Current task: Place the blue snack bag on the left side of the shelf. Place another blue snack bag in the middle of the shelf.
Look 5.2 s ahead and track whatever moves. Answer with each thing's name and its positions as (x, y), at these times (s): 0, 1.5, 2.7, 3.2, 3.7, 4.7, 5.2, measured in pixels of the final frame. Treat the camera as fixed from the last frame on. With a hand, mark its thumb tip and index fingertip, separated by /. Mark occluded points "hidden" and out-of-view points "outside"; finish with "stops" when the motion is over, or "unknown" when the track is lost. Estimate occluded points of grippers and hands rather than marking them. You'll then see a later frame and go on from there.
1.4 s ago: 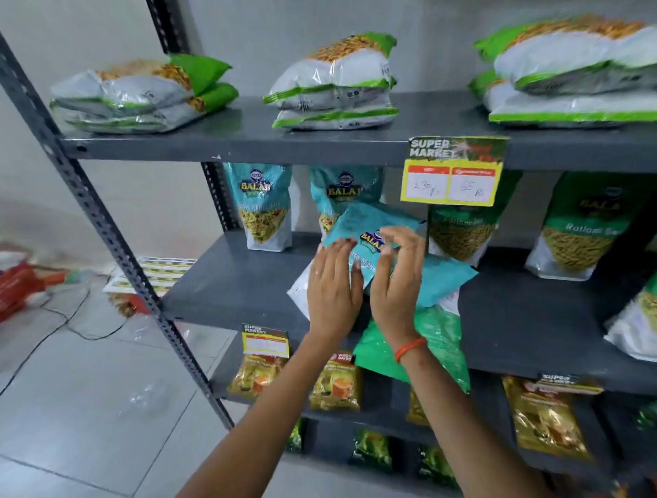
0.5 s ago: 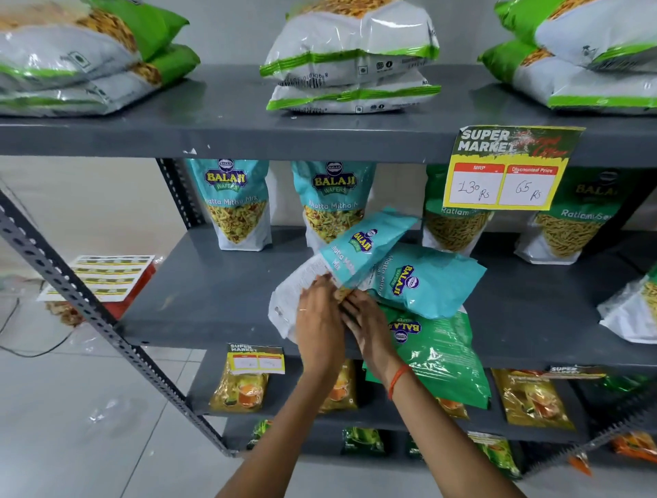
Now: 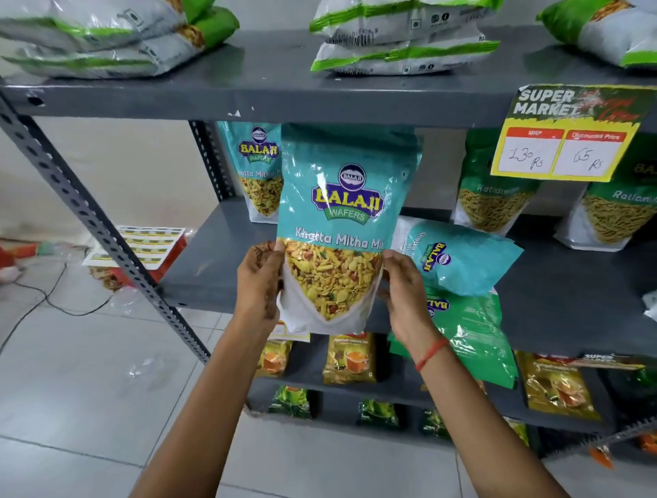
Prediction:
blue Balaji Khatta Mitha snack bag: (341, 231) (215, 223) (202, 223) stops
blue Balaji Khatta Mitha snack bag: (447, 257) (447, 257) (426, 260) (405, 224) (379, 237) (331, 228) (322, 230)
left hand: (281, 247)/(285, 251) (175, 239)/(174, 242) (396, 277)/(395, 254) (372, 224)/(368, 223) (330, 243)/(327, 243) (294, 234)/(290, 234) (377, 256)/(376, 227)
right hand: (383, 258)/(376, 259) (261, 239)/(259, 240) (438, 306)/(440, 290) (429, 254)/(425, 239) (431, 254)/(427, 256) (377, 249)/(374, 251) (412, 234)/(416, 217)

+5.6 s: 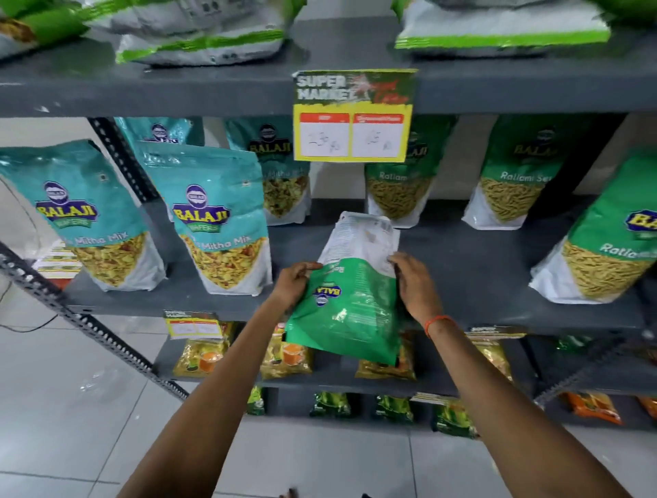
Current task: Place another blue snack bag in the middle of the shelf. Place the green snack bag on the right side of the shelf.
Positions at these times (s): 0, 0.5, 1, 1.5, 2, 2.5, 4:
green Balaji Ratlami Sev snack bag: (351, 287) (376, 267) (409, 235) (431, 225) (424, 220) stops
green Balaji Ratlami Sev snack bag: (611, 236) (611, 236) (611, 236) (611, 236) (611, 236) (611, 236) (582, 225)
left hand: (306, 277)/(317, 271) (325, 266)/(327, 258) (352, 242)/(356, 242) (376, 231)/(380, 231) (396, 228)/(364, 201) (548, 259)/(521, 217) (548, 293)/(518, 260)
right hand: (405, 275)/(394, 260) (414, 258)/(406, 248) (448, 253)/(454, 256) (466, 246)/(473, 250) (489, 236)/(492, 225) (585, 245)/(624, 225) (584, 273)/(608, 262)

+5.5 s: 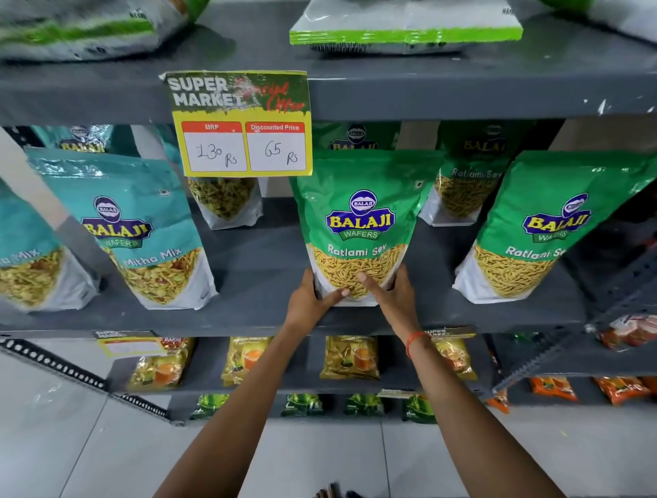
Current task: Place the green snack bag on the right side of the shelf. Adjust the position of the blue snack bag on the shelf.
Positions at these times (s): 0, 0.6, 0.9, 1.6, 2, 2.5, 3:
blue Balaji Khatta Mitha snack bag: (31, 257) (31, 257) (31, 257) (31, 257) (31, 257) (31, 257) (48, 231)
blue Balaji Khatta Mitha snack bag: (131, 234) (131, 234) (131, 234) (186, 228) (190, 226) stops
green Balaji Ratlami Sev snack bag: (359, 226) (372, 233) stops
left hand: (347, 290)/(322, 270) (325, 277)/(289, 244) (216, 255)/(165, 222) (171, 301)/(160, 281) (181, 301)/(163, 277) (16, 278)/outside (39, 295)/(28, 273)
right hand: (358, 276)/(376, 259) (386, 245)/(405, 229) (268, 242)/(285, 222) (184, 294)/(214, 268) (191, 285)/(221, 261) (41, 237)/(57, 216) (36, 286)/(70, 264)

